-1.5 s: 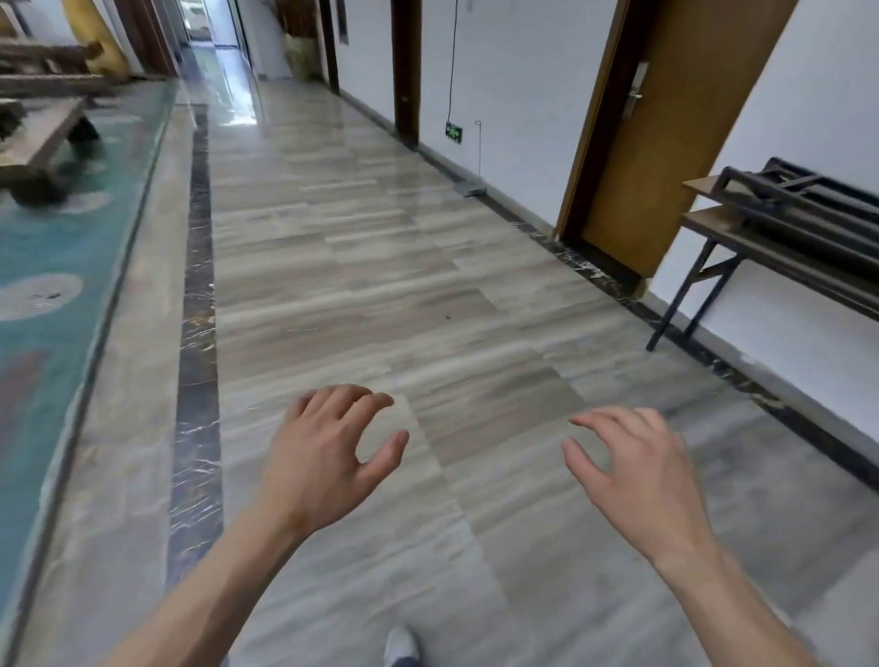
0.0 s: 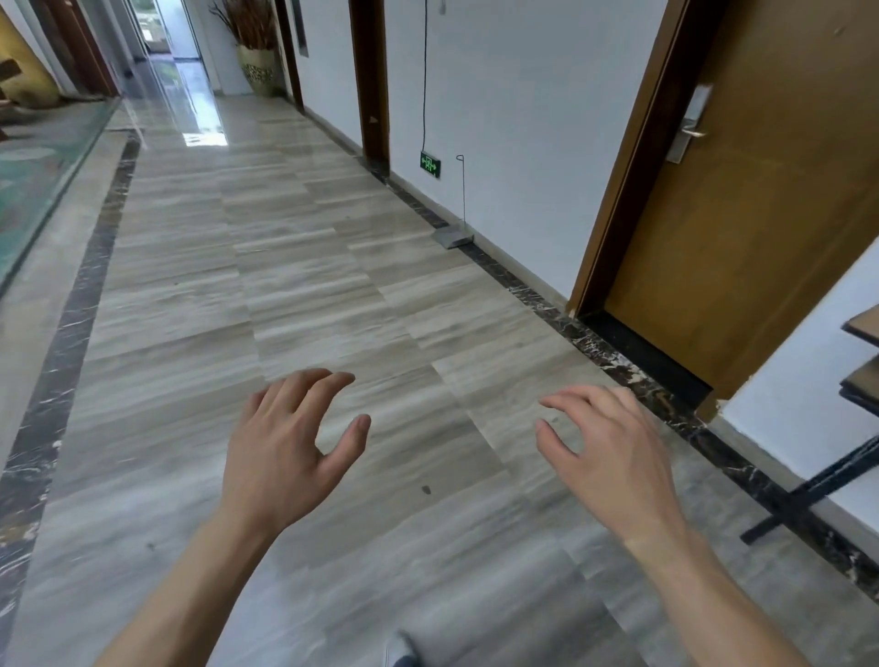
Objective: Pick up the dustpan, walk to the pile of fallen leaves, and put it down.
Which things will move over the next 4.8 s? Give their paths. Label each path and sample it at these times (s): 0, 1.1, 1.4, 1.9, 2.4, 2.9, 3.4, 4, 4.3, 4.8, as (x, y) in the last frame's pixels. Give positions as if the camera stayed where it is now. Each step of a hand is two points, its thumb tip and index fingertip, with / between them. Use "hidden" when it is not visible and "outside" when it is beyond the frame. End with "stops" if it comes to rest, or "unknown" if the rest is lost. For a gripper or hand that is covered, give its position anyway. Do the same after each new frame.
left hand: (357, 389)/(344, 361) (353, 151)/(348, 148) (356, 136)/(353, 134) (367, 114)/(366, 113) (378, 101)/(377, 102) (386, 94)/(387, 95) (406, 97)/(408, 98) (439, 101)/(443, 101) (447, 111)/(452, 113) (448, 126)/(453, 130)
right hand: (531, 404)/(534, 383) (417, 164)/(419, 162) (405, 147)/(408, 149) (404, 122)/(406, 124) (409, 102)/(411, 104) (414, 99)/(416, 98) (430, 98)/(433, 97) (456, 100)/(460, 100) (461, 108)/(466, 109) (450, 126)/(454, 130)

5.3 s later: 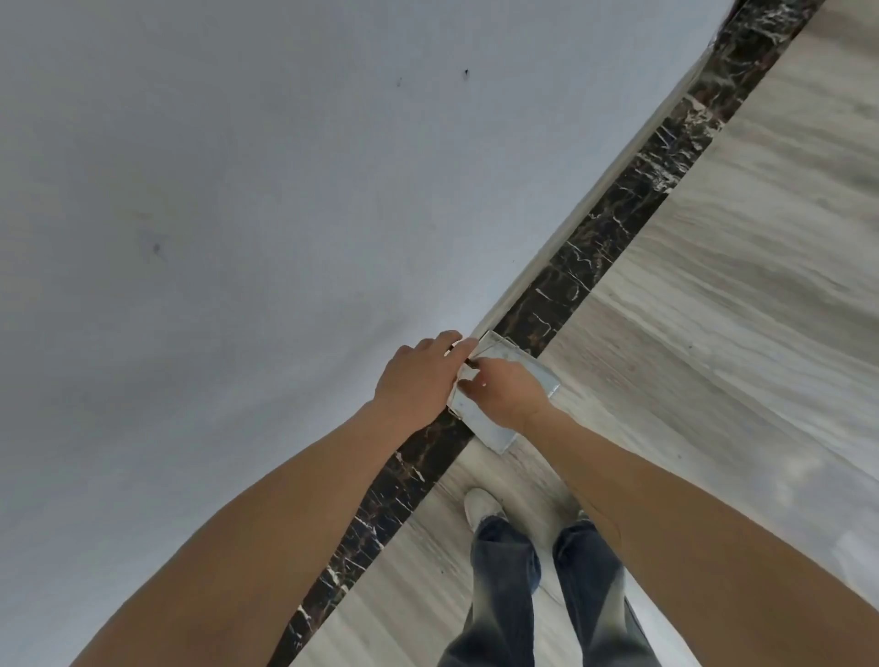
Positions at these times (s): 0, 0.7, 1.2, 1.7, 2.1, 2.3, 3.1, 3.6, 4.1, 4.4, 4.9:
metal dustpan with long wire handle: (519, 371) (557, 418) outside outside hidden hidden hidden hidden hidden hidden outside
left hand: (447, 374)/(466, 342) outside unknown
right hand: (463, 372)/(468, 369) (710, 329)/(692, 318) unknown

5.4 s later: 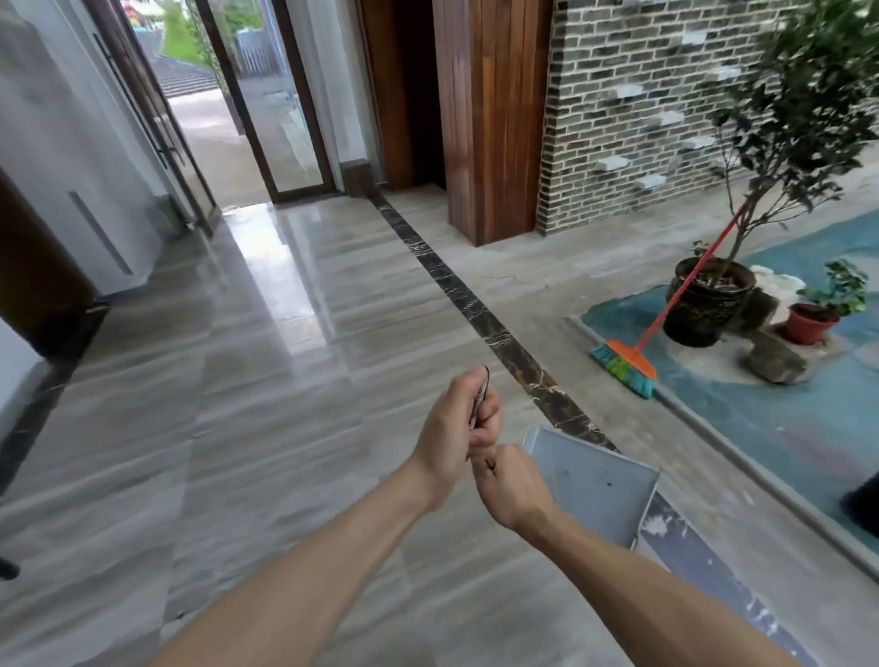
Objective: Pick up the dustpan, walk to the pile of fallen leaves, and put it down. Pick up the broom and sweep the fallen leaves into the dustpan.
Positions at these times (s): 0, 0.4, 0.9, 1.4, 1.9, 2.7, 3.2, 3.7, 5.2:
metal dustpan with long wire handle: (588, 488) (560, 455) (541, 504) (534, 503) (526, 499) stops
red-handled broom with blue-green bristles: (673, 300) (673, 300) (673, 300) (673, 300) (673, 300) (673, 300) (673, 300) (673, 300) (706, 264)
left hand: (490, 374)/(482, 412) (507, 310)/(503, 335) (545, 382)/(540, 392) (550, 381)/(543, 394) (537, 388)/(535, 407) (633, 287)/(625, 289) (687, 253)/(673, 256) (687, 218)/(671, 224) (696, 245)/(688, 246)
right hand: (480, 457)/(498, 485) (495, 379)/(495, 386) (528, 424)/(527, 428) (529, 423)/(526, 430) (523, 422)/(525, 431) (715, 301)/(717, 313) (774, 264)/(775, 274) (752, 218)/(751, 225) (709, 230)/(710, 231)

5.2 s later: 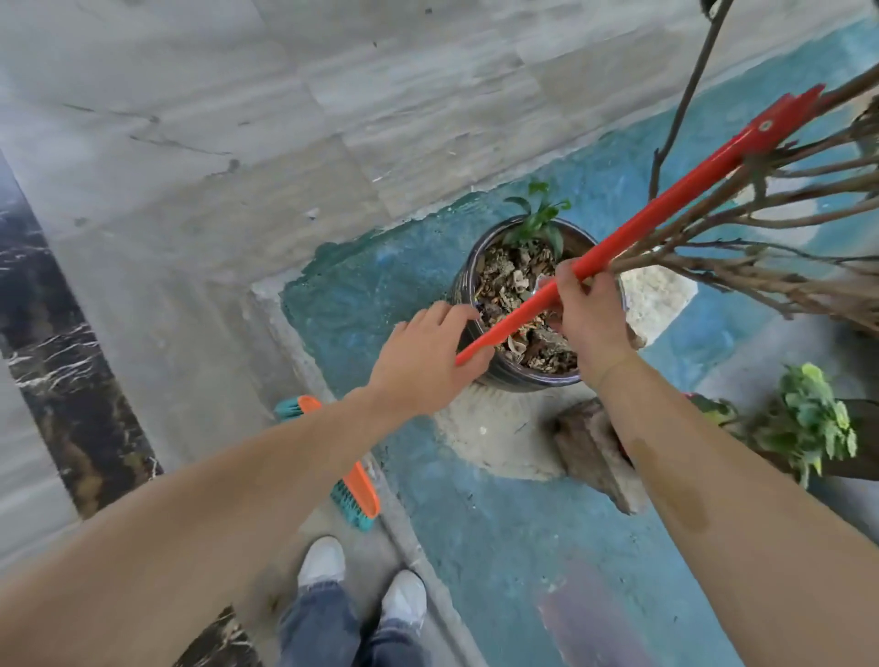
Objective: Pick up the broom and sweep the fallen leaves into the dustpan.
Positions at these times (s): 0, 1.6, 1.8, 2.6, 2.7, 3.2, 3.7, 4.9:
red-handled broom with blue-green bristles: (529, 309) outside outside outside outside outside outside outside

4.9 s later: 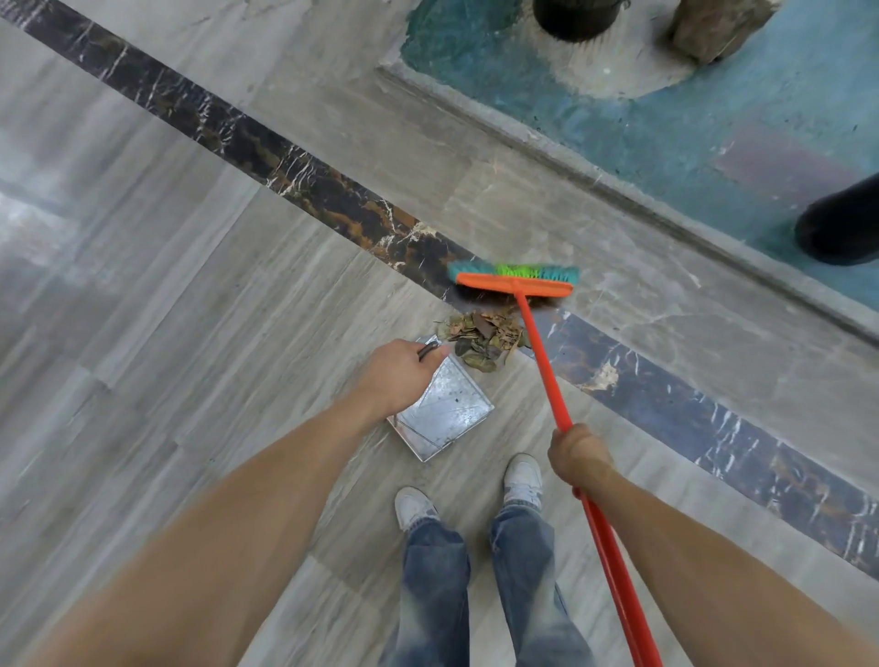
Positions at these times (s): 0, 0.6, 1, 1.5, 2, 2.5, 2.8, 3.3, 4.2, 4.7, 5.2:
metal dustpan with long wire handle: (439, 404) (434, 413) (413, 422) (409, 429) (402, 424) (396, 426) (393, 429) (390, 425) (370, 442) (367, 445) (352, 453)
red-handled broom with blue-green bristles: (563, 419) (521, 519) (589, 430) (477, 504) (543, 493) (490, 547) (439, 542) (508, 425) (530, 488) (376, 576) (473, 497)
pile of dry fallen leaves: (483, 337) (445, 409) (405, 435) stops
left hand: (446, 346)/(413, 373) (419, 375)/(396, 406) (372, 401)/(340, 434) (361, 412)/(328, 447) (336, 435)/(308, 470) (336, 444)/(305, 475) (324, 440)/(299, 474) (313, 433)/(300, 467) (294, 469)/(259, 500) (287, 476)/(257, 509) (234, 498)/(207, 537)
right hand: (559, 438)/(560, 447) (569, 567)/(577, 598) (589, 436)/(591, 464) (500, 553)/(505, 573) (559, 517)/(563, 556) (499, 593)/(499, 641) (467, 584)/(473, 633) (502, 425)/(515, 458) (536, 506)/(540, 545) (393, 609)/(398, 664) (474, 505)/(477, 548)

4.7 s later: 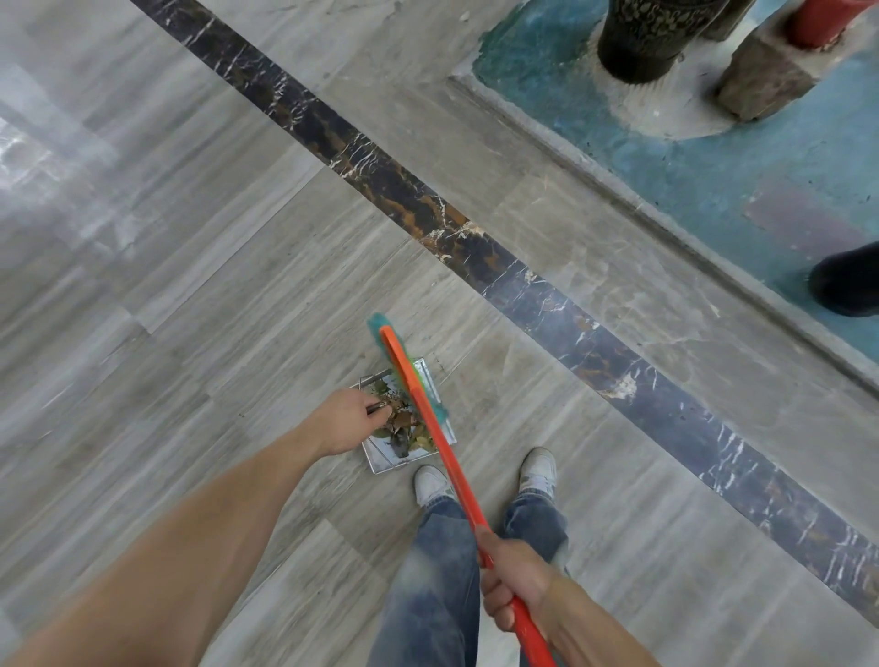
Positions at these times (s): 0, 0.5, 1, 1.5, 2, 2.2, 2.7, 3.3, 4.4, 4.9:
metal dustpan with long wire handle: (401, 417) (373, 423) (327, 440) (322, 447) (308, 455) (299, 463) (248, 504) (289, 587) (328, 636) (333, 646)
red-handled broom with blue-green bristles: (466, 495) (557, 439) (455, 465) (470, 461) (404, 521) (408, 503) (412, 402) (414, 407) (447, 620) (502, 585)
left hand: (388, 404)/(363, 427) (338, 418)/(315, 446) (298, 429)/(271, 454) (290, 440)/(266, 468) (280, 450)/(254, 480) (266, 470)/(237, 499) (202, 539)/(168, 579) (259, 628)/outside (292, 653)/outside (295, 657)/outside
right hand: (479, 525)/(487, 565) (556, 446)/(559, 480) (456, 477)/(463, 507) (492, 487)/(497, 520) (415, 549)/(424, 586) (412, 513)/(426, 546) (404, 400)/(421, 428) (410, 416)/(430, 426) (472, 642)/outside (552, 613)/(581, 661)

